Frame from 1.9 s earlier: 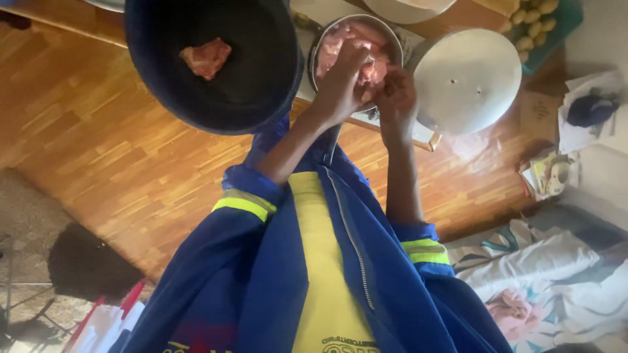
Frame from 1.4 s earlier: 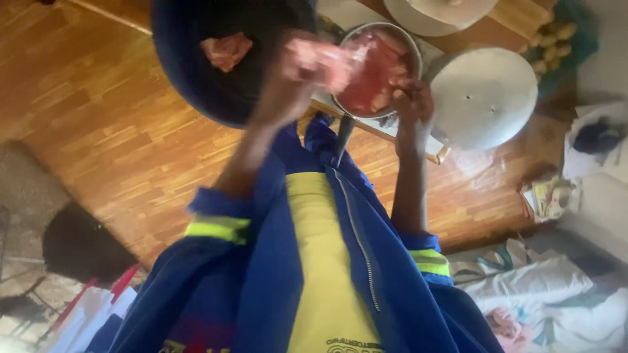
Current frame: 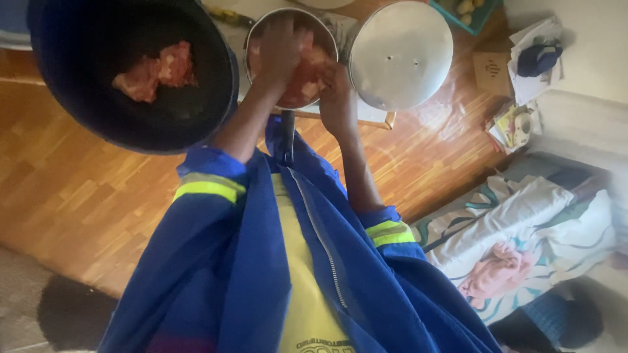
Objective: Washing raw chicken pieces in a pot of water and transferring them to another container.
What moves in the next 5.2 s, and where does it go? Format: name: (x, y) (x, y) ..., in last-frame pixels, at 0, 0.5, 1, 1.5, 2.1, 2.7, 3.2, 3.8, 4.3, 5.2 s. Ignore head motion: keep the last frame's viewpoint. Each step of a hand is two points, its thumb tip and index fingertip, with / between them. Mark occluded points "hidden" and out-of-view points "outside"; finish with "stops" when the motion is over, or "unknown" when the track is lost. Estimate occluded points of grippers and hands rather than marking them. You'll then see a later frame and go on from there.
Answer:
flat pink chicken piece: (306, 51) (302, 44) (296, 61) (293, 75) (276, 76) (282, 59) (302, 66) (298, 75) (299, 71) (306, 67)
left hand: (305, 33)/(294, 26) (294, 38)/(295, 37) (295, 74)/(289, 46) (279, 86)/(279, 77) (259, 70)/(261, 45) (255, 53)/(266, 41) (275, 66)/(290, 62) (290, 86)/(287, 67) (288, 70)/(291, 56) (304, 82)/(309, 61)
right hand: (325, 87)/(322, 64) (325, 85)/(327, 58) (301, 74)/(303, 63) (308, 78)/(308, 63) (277, 78)/(284, 54) (295, 72)/(296, 57) (305, 87)/(311, 53) (317, 80)/(312, 65) (314, 78)/(315, 67) (313, 77)/(315, 71)

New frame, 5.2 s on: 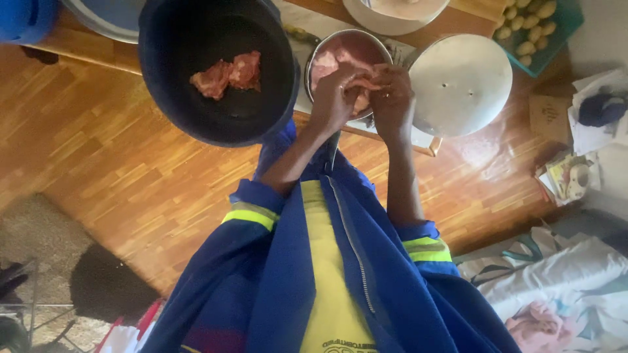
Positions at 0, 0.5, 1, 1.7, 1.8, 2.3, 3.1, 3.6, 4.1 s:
flat pink chicken piece: (365, 77) (255, 57) (193, 58) stops
small pale chicken scrap: hidden hidden (351, 102) (351, 78) (351, 83) (353, 89) hidden hidden (349, 87)
left hand: (359, 92)/(369, 73) (249, 58)/(244, 45) (254, 72)/(250, 56) (303, 79)/(307, 66) (325, 90)/(324, 68) (282, 88)/(282, 85) (292, 83)/(293, 77) (306, 86)/(308, 79) (344, 92)/(345, 69)
right hand: (369, 88)/(373, 82) (382, 91)/(382, 81) (358, 99)/(350, 91) (351, 79)/(356, 72) (355, 80)/(360, 73) (362, 92)/(358, 86) (349, 78)/(350, 76) (340, 84)/(335, 59) (358, 87)/(358, 82)

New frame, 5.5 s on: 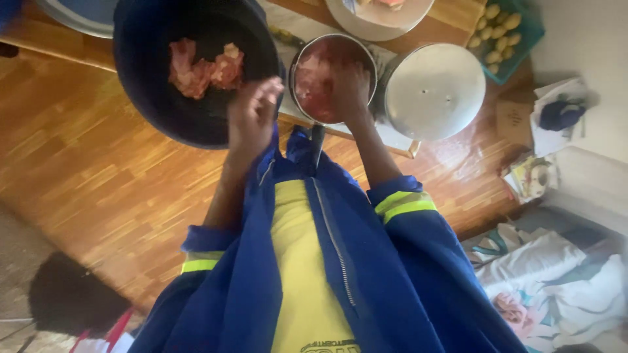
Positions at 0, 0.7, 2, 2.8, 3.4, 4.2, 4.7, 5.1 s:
chicken drumstick: hidden (345, 67) (336, 75) (353, 79) (357, 89) (341, 63) (333, 68) (345, 71)
left hand: (270, 89)/(273, 77) (319, 101)/(323, 86) (343, 102)/(340, 75) (346, 99)/(343, 74) (344, 92)/(342, 81) (332, 88)/(335, 58) (312, 68)/(314, 49) (320, 88)/(322, 65)
right hand: (335, 74)/(338, 56) (349, 83)/(357, 71) (341, 102)/(340, 86) (357, 94)/(353, 93) (354, 93)/(360, 76) (343, 85)/(350, 65) (328, 94)/(340, 78) (358, 81)/(362, 76)

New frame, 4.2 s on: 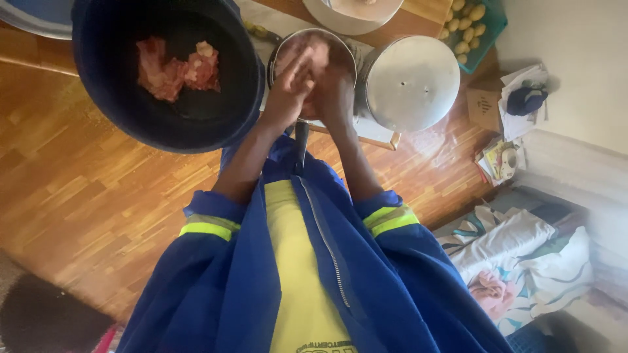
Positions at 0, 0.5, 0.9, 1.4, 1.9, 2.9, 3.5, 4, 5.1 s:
chicken drumstick: (318, 56) (310, 61) (323, 64) (322, 64) (211, 55) (170, 44) stops
ragged red chicken piece: hidden hidden hidden (287, 64) (287, 64) (294, 67) (306, 76) (303, 78) (321, 71)
left hand: (311, 82)/(311, 52) (288, 64)/(289, 44) (299, 84)/(299, 60) (324, 78)/(325, 61) (189, 60)/(195, 39) (245, 69)/(264, 66) (245, 67)/(266, 66) (245, 68)/(267, 67) (293, 87)/(294, 67)
right hand: (322, 79)/(327, 57) (307, 88)/(318, 71) (337, 74)/(340, 68) (323, 78)/(328, 57) (336, 88)/(341, 75) (295, 75)/(296, 69) (311, 94)/(306, 87) (305, 70)/(308, 53) (317, 86)/(325, 59)

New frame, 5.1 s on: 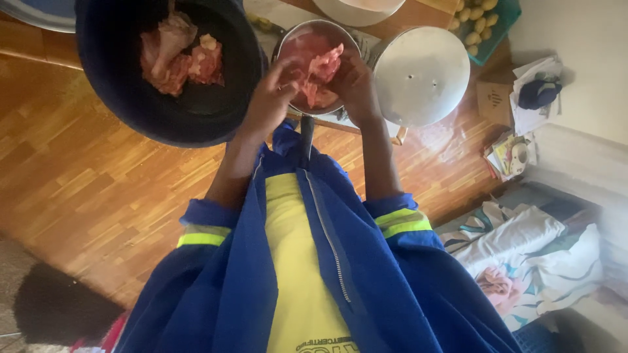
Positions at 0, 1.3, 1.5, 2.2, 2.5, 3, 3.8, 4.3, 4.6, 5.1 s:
ragged red chicken piece: (325, 65) (327, 59) (327, 58) (314, 67) (301, 76) (315, 65) (344, 74) (333, 71) (240, 57) (184, 91)
left hand: (296, 81)/(297, 61) (311, 74)/(313, 55) (314, 74)/(313, 56) (285, 71)/(289, 55) (284, 68)/(289, 54) (308, 77)/(299, 48) (328, 86)/(332, 64) (323, 81)/(324, 58) (241, 64)/(249, 53) (215, 76)/(202, 61)
right hand: (321, 80)/(329, 53) (330, 68)/(334, 50) (326, 71)/(335, 51) (319, 73)/(317, 51) (317, 60)/(318, 58) (326, 78)/(332, 56) (345, 88)/(357, 65) (344, 97)/(349, 70) (341, 85)/(342, 71) (302, 81)/(316, 43)

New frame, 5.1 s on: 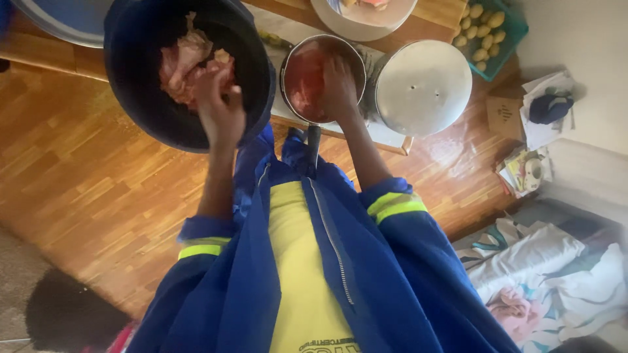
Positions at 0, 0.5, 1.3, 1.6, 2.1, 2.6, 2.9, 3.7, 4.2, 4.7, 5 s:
large pink chicken thigh: hidden (313, 69) (314, 69) (325, 84) (334, 82) (336, 84) (335, 83) (228, 84) (248, 78) (325, 79) (332, 85)
left hand: (237, 85)/(225, 71) (262, 83)/(257, 67) (284, 75)/(285, 64) (298, 80)/(297, 63) (331, 95)/(328, 76) (332, 82)/(318, 92) (324, 76)/(327, 73) (219, 91)/(210, 66) (237, 89)/(223, 69) (322, 91)/(313, 56) (336, 110)/(336, 68)
right hand: (316, 92)/(331, 57) (320, 66)/(331, 60) (326, 77)/(326, 63) (340, 92)/(344, 77) (341, 99)/(353, 81) (351, 87)/(355, 78) (353, 89)/(364, 71) (327, 121)/(326, 103) (322, 108)/(326, 79) (336, 84)/(335, 89) (348, 82)/(342, 89)

